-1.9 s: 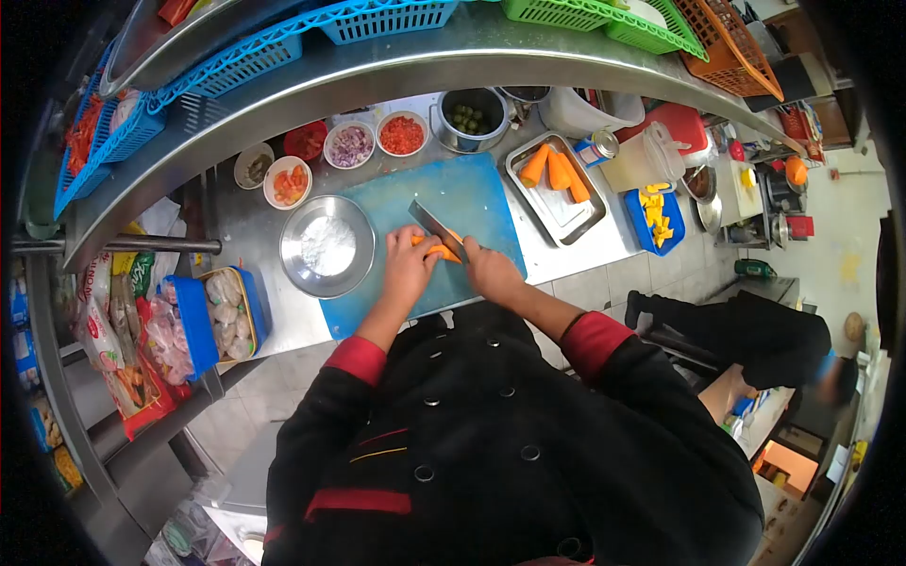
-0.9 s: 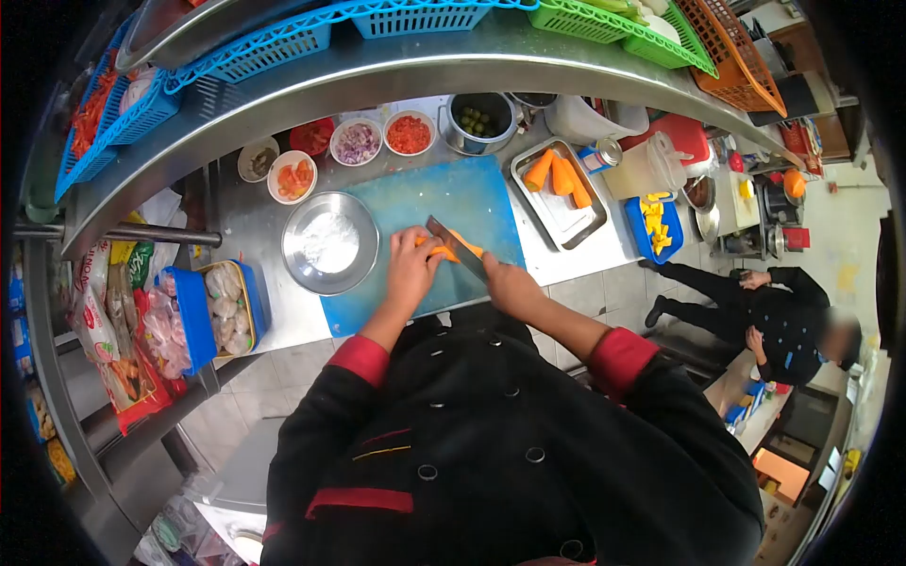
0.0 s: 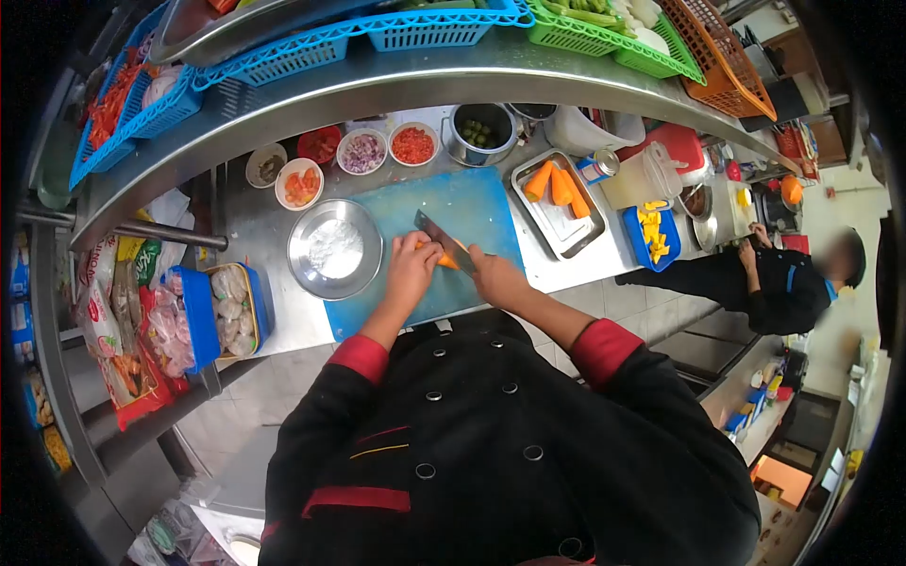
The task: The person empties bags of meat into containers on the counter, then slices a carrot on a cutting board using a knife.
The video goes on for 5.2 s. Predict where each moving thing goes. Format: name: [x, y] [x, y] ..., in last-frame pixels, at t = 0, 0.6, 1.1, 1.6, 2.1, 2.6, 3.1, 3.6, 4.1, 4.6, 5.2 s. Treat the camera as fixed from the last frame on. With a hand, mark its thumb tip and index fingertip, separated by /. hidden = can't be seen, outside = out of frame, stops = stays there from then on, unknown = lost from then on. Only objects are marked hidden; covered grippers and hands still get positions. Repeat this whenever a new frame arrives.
cleaver knife: [446, 241] [451, 245] [442, 238] [436, 240] [432, 235] [423, 230] [522, 248] [509, 241] [507, 236] [505, 237] [490, 227]
peeled carrot chunk: [442, 258] [439, 259] [437, 259] [436, 258] [436, 259] [432, 259] [417, 229] [409, 207] stops
left hand: [439, 252]/[438, 246] [438, 255]/[437, 248] [433, 254]/[434, 247] [434, 255]/[435, 247] [433, 256]/[433, 248] [432, 257]/[433, 250] [409, 231]/[419, 215] [478, 276]/[480, 239] [482, 266]/[475, 231] [484, 275]/[470, 236] [441, 271]/[447, 242]
right hand: [477, 271]/[477, 254] [479, 275]/[480, 254] [471, 269]/[471, 250] [467, 267]/[462, 248] [462, 263]/[462, 245] [452, 266]/[456, 246] [531, 274]/[540, 260] [525, 275]/[530, 256] [522, 272]/[529, 254] [520, 271]/[528, 252] [519, 257]/[518, 243]

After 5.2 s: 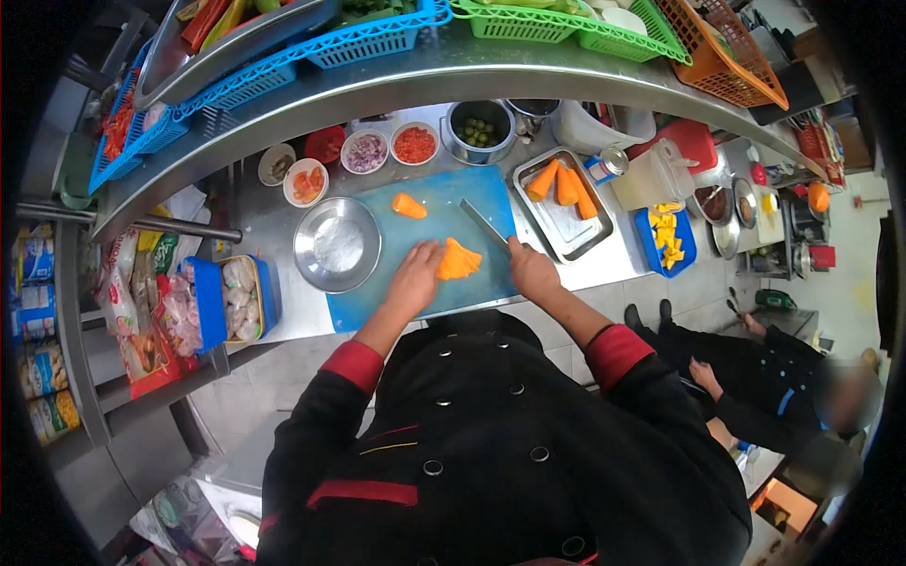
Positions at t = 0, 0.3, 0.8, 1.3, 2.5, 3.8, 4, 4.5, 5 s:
cleaver knife: [487, 226] [481, 221] [456, 235] [450, 235] [443, 235] [430, 237] [437, 237] [433, 239] [428, 237]
bunch of cut carrot strips: [457, 260] [472, 260] [470, 261] [462, 264] [459, 267] [448, 272] [446, 269] [441, 267] [433, 262]
left hand: [435, 269]/[442, 241] [435, 266]/[447, 245] [445, 268]/[460, 254] [446, 266]/[457, 253] [441, 267]/[451, 254] [444, 276]/[449, 257] [442, 271]/[450, 255] [442, 271]/[446, 254] [441, 273]/[444, 259]
right hand: [516, 258]/[515, 243] [517, 253]/[510, 239] [501, 260]/[491, 245] [487, 258]/[481, 247] [480, 257]/[475, 246] [472, 261]/[464, 247] [474, 265]/[469, 253] [473, 265]/[466, 251] [467, 268]/[464, 256]

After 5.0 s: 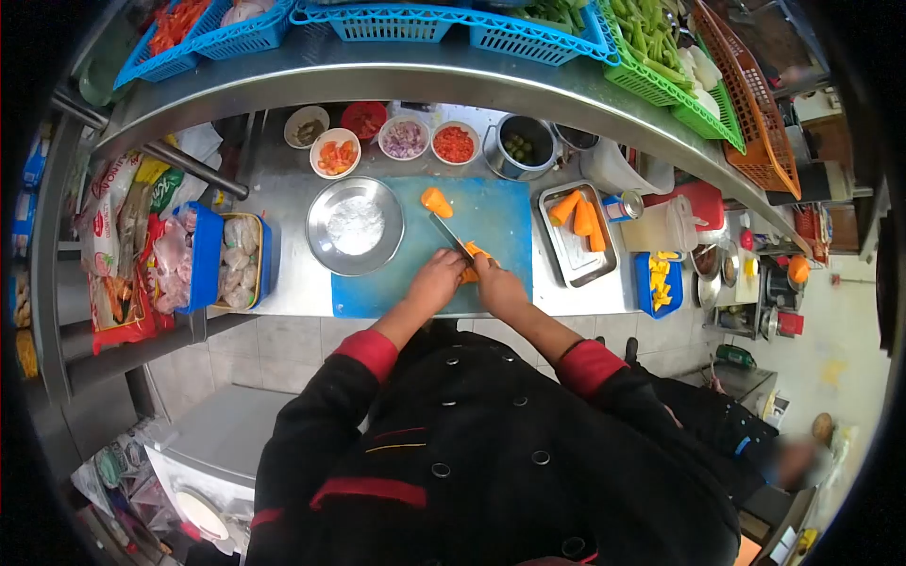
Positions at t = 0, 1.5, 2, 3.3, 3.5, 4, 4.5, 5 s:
cleaver knife: [453, 238] [452, 240] [456, 246] [449, 246] [441, 237] [448, 252] [435, 235] [440, 248]
left hand: [459, 276]/[465, 263] [455, 272]/[459, 261] [450, 274]/[454, 266] [450, 275]/[451, 265] [449, 276]/[450, 265] [448, 276]/[448, 268] stops
right hand: [485, 277]/[484, 264] [482, 272]/[482, 258] [481, 280]/[479, 264] [475, 282]/[477, 269] [469, 274]/[468, 259] [470, 285]/[471, 273] [462, 273]/[465, 260] [463, 286]/[464, 274]

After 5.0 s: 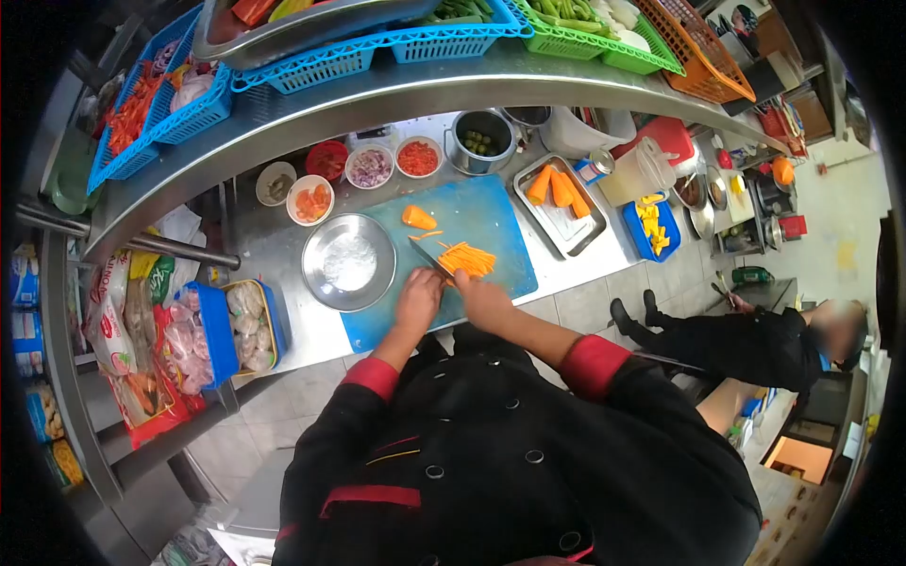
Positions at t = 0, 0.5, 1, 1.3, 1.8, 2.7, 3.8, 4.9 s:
cleaver knife: [433, 259] [436, 251] [529, 275] [493, 269] [399, 268] [465, 256] [493, 256] [473, 249]
peeled carrot chunk: [419, 218] [419, 218] [419, 218] [419, 218] [419, 218] [419, 218] [470, 261] [467, 261]
bunch of cut carrot strips: [466, 262] [471, 254] [470, 263] [472, 260] [375, 248] [343, 251] [337, 266] [337, 266]
left hand: [443, 282]/[441, 277] [441, 281]/[440, 273] [464, 261]/[444, 234] [479, 260]/[460, 230] [386, 239]/[370, 225] [354, 234]/[345, 229] [466, 261]/[463, 250] [464, 259]/[459, 249]
right hand: [466, 288]/[463, 276] [467, 274]/[466, 256] [531, 300]/[535, 288] [491, 297]/[498, 281] [405, 291]/[404, 269] [490, 289]/[483, 270] [533, 274]/[529, 264] [511, 265]/[507, 254]

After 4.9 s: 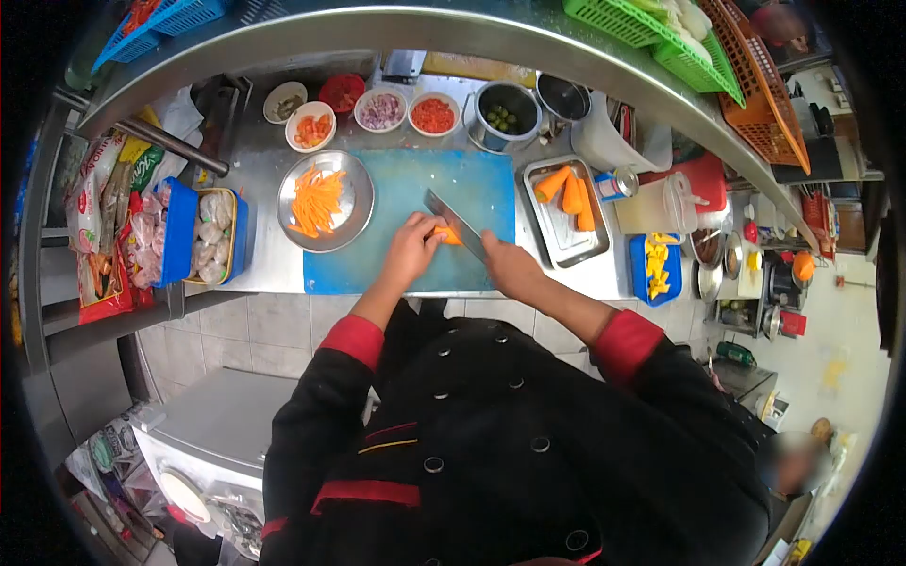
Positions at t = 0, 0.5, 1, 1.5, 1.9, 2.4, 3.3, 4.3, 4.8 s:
right hand: [492, 254]/[491, 241] [486, 254]/[484, 239] [476, 251]/[479, 233] [485, 239]/[486, 216] [483, 244]/[487, 222] [490, 254]/[487, 239] [485, 258]/[484, 239] [487, 261]/[484, 244] [495, 261]/[491, 239]

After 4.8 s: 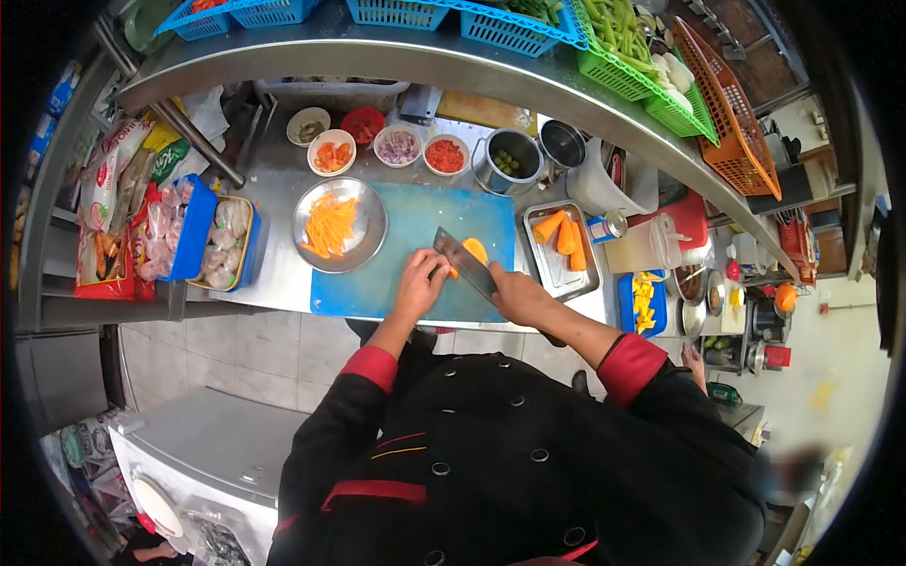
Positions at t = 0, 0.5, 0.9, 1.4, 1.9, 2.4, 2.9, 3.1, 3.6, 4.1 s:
cleaver knife: [466, 263] [446, 251] [450, 254] [453, 258] [523, 230] [506, 259] [498, 260] [487, 266] [475, 273] [453, 235]
peeled carrot chunk: [452, 270] [450, 269] [447, 273] [451, 275] [462, 259] [485, 259] [478, 263] [466, 270] [449, 274] [444, 275]
left hand: [447, 265]/[445, 260] [447, 266]/[445, 262] [442, 273]/[445, 261] [443, 270]/[448, 262] [474, 287]/[468, 245] [487, 283]/[495, 247] [475, 271]/[480, 254] [460, 279]/[470, 262] [441, 295]/[453, 257] [427, 275]/[442, 269]
right hand: [498, 291]/[495, 270] [481, 283]/[478, 267] [479, 285]/[479, 264] [481, 288]/[479, 266] [529, 264]/[537, 247] [520, 293]/[528, 281] [503, 296]/[513, 285] [496, 302]/[503, 292] [486, 314]/[492, 305] [476, 275]/[479, 264]

